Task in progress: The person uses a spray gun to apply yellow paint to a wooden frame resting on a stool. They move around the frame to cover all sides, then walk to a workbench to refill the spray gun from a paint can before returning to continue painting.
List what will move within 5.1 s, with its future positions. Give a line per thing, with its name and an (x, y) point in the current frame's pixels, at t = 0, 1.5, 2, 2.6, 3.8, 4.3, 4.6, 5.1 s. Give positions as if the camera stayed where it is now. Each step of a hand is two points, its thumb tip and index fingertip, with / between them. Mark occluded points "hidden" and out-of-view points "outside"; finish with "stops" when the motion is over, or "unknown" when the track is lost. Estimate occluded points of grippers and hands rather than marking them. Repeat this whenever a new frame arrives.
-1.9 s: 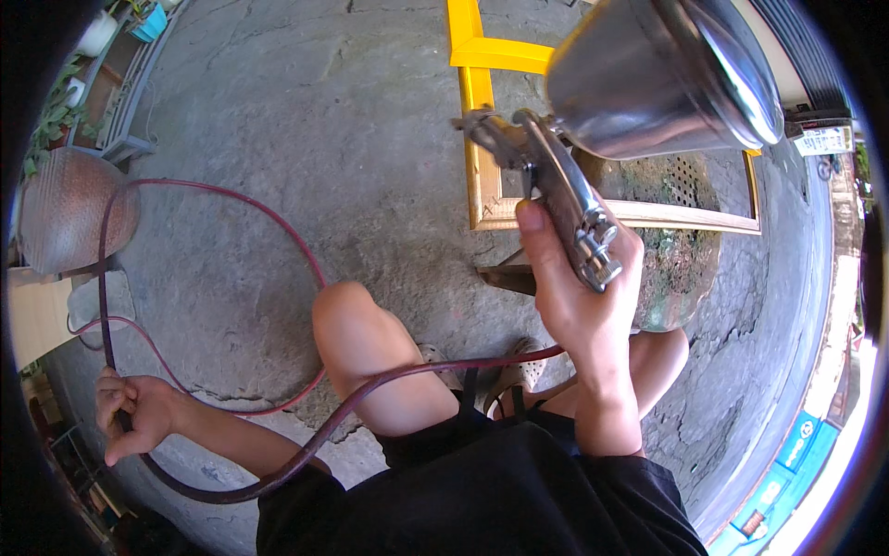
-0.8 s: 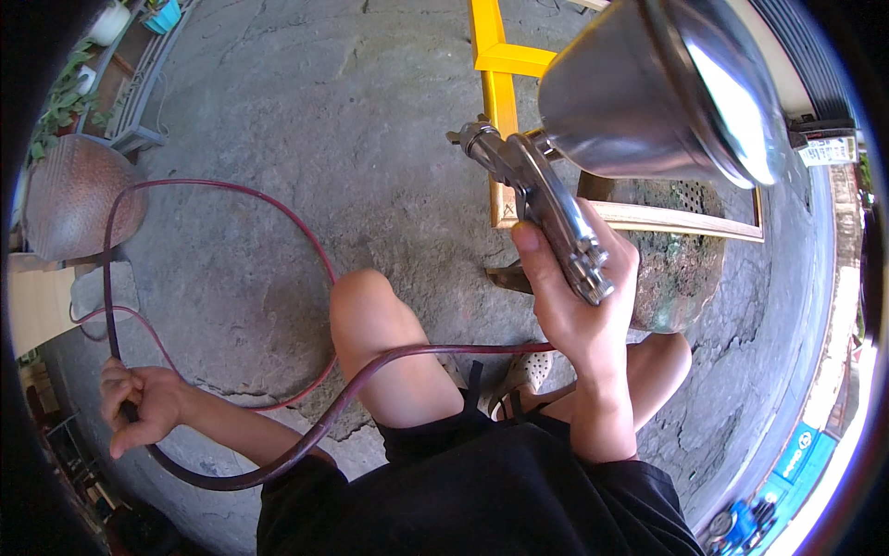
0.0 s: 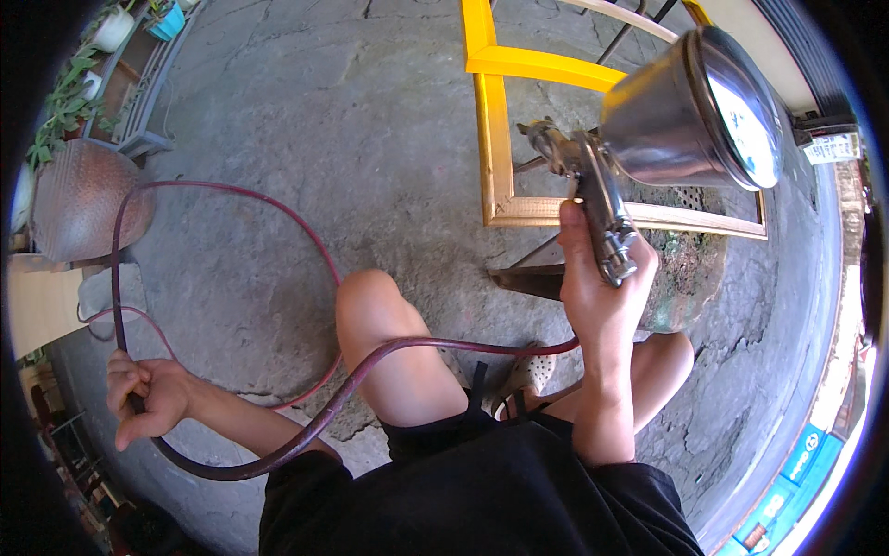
metal spray gun with paint cup: (604, 164) (642, 165) (763, 275) (644, 326) (563, 296) (553, 289) (554, 299) (542, 339)
round shiny metal cup lid: (739, 108) (748, 109) (834, 294) (725, 345) (557, 352) (540, 344) (548, 358) (568, 394)
long dark red air hose: (331, 410) (358, 424) (401, 292) (371, 237) (385, 190) (384, 182) (382, 181) (345, 186)
left hand: (127, 453)/(131, 378) (112, 434)/(127, 356) (238, 231)/(240, 249) (403, 281)/(398, 268) (449, 266)/(428, 252) (446, 261)/(427, 248) (450, 262)/(428, 248) (460, 278)/(436, 257)
right hand: (564, 210)/(577, 223) (604, 206)/(620, 220) (736, 288)/(726, 282) (609, 376)/(609, 333) (541, 389)/(542, 365) (530, 383)/(534, 354) (532, 394)/(531, 355) (533, 385)/(525, 350)

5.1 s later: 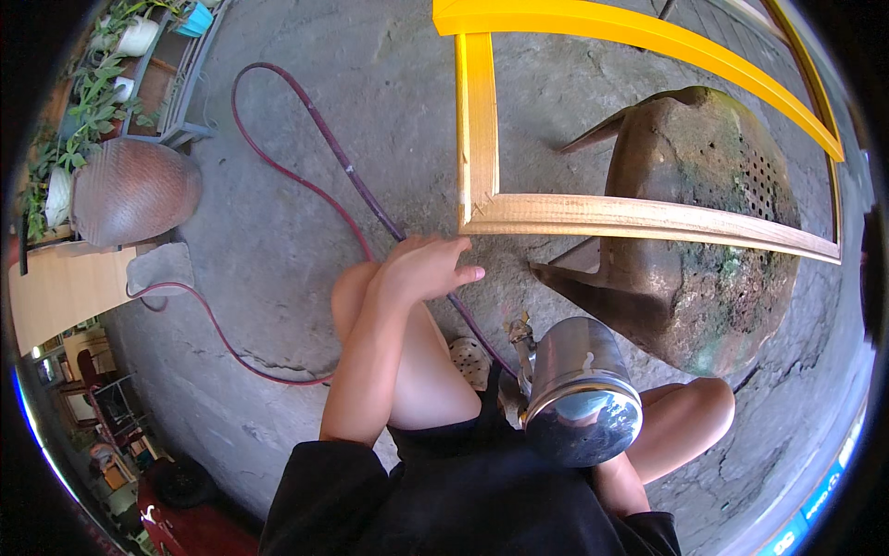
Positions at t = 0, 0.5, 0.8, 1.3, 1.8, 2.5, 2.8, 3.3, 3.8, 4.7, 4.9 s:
metal spray gun with paint cup: (567, 354) (564, 352) (563, 351) (555, 350) (533, 349) (515, 344) (520, 345) (532, 338) (536, 336) (531, 341) (530, 344)
round shiny metal cup lid: (583, 424) (575, 421) (567, 422) (550, 417) (507, 408) (466, 396) (477, 399) (502, 393) (506, 392) (500, 397) (499, 401)
long dark red air hose: (351, 174) (350, 172) (356, 170) (358, 168) (366, 164) (391, 159) (389, 156) (378, 164) stops
right hand: (546, 407)/(546, 364) (538, 411)/(537, 373) (536, 415)/(534, 378) (531, 425)/(529, 387) (529, 423)/(534, 385) (525, 416)/(531, 368) (531, 419)/(535, 373) (533, 416)/(540, 378) stops

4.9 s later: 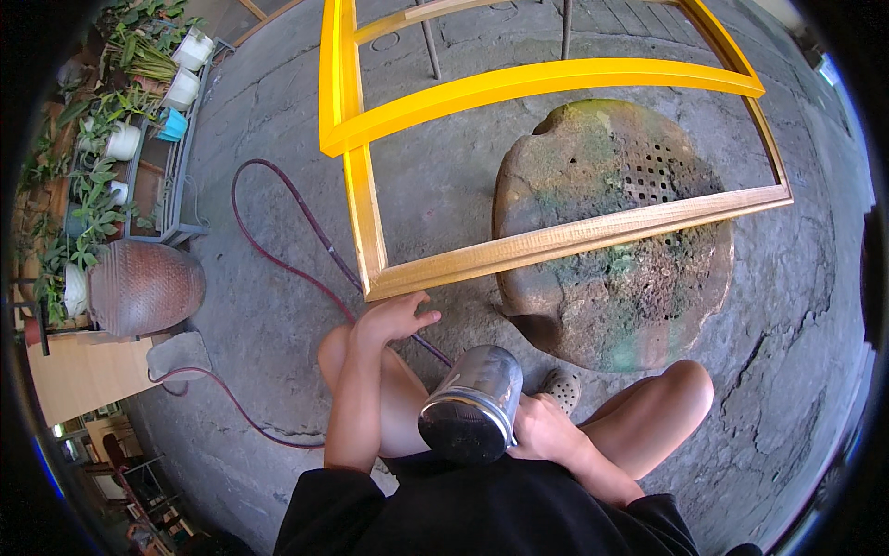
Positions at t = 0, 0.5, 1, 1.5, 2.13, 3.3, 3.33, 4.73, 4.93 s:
metal spray gun with paint cup: (483, 375) (486, 374) (468, 375) (463, 373) (458, 366) (450, 361) (452, 361) (479, 353) (477, 352)
round shiny metal cup lid: (464, 428) (466, 425) (436, 418) (424, 414) (417, 403) (410, 389) (411, 389) (453, 389) (451, 388)
right hand: (502, 439)/(500, 406) (502, 439)/(501, 405) (491, 435)/(488, 397) (486, 435)/(483, 398) (483, 431)/(479, 392) (466, 426)/(460, 390) (466, 426)/(461, 390) (478, 425)/(485, 394) (482, 423)/(481, 386)

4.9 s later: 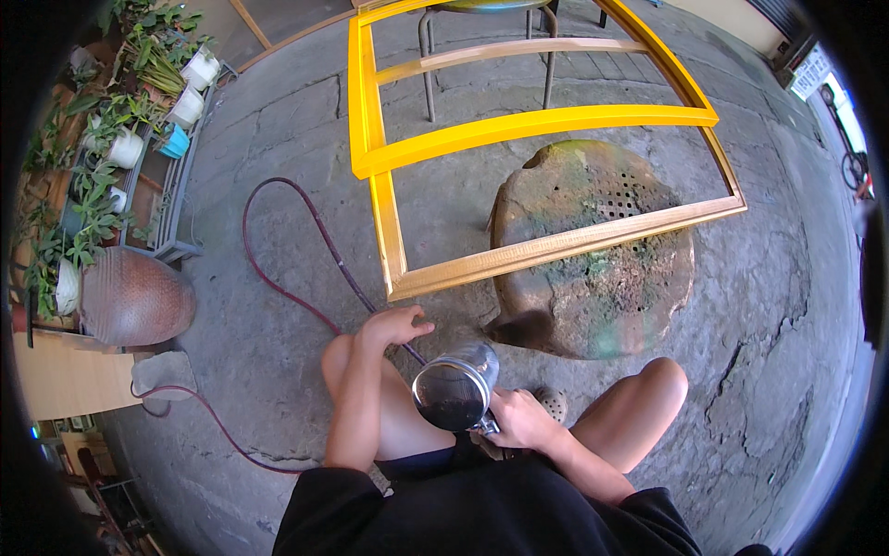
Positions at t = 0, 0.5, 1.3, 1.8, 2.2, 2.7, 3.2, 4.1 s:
round shiny metal cup lid: (450, 395) (447, 393) (436, 397) (439, 397) (443, 395) (427, 395) stops
long dark red air hose: (340, 265) (340, 267) (341, 265) (344, 262) (345, 264) (349, 261) (352, 260) (351, 215)

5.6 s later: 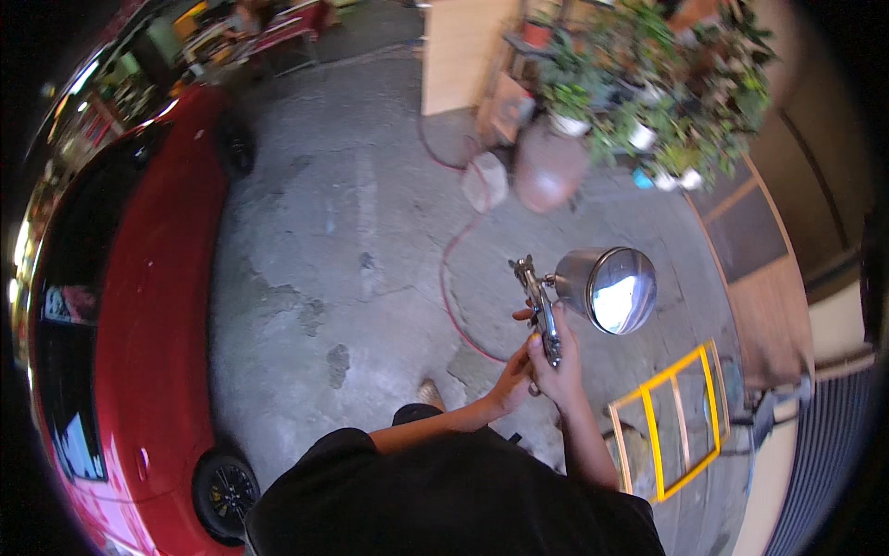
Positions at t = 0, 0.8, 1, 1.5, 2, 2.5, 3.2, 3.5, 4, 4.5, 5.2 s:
metal spray gun with paint cup: (549, 296) (300, 126) (300, 114) (317, 56) (360, 20) (403, 7) outside outside outside outside outside
round shiny metal cup lid: (622, 291) (341, 101) (294, 52) (309, 14) outside outside (441, 39) (445, 59) (488, 44) (537, 33) (610, 41)
long dark red air hose: (447, 299) (350, 152) (338, 134) (326, 71) (359, 33) (387, 16) outside outside outside outside outside
left hand: (540, 352)/(550, 336) (302, 154)/(303, 170) (303, 135)/(299, 147) (308, 70)/(297, 80) (350, 27)/(342, 35) (389, 11)/(380, 18) outside outside outside outside outside
right hand: (528, 334)/(535, 305) (303, 78)/(311, 45) (297, 63)/(295, 38) (310, 22)/(311, 5) outside outside (444, 37)/(440, 42) (447, 56)/(446, 64) (490, 41)/(487, 47) (542, 30)/(538, 37) (615, 40)/(608, 42)

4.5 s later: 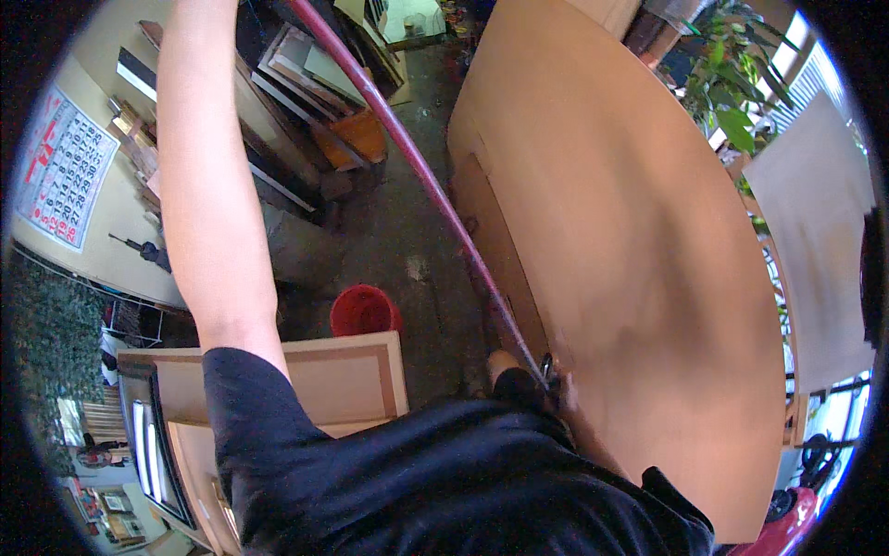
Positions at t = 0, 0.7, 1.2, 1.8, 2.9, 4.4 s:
round shiny metal cup lid: (549, 373) (518, 165) (458, 84) (448, 58) (436, 66) (437, 72)
long dark red air hose: (424, 174) (381, 30) outside outside outside (429, 1)
right hand: (561, 362)/(542, 366) (527, 153)/(514, 171) (471, 72)/(464, 83) (454, 49)/(456, 58) (443, 61)/(444, 71) (438, 66)/(439, 78)

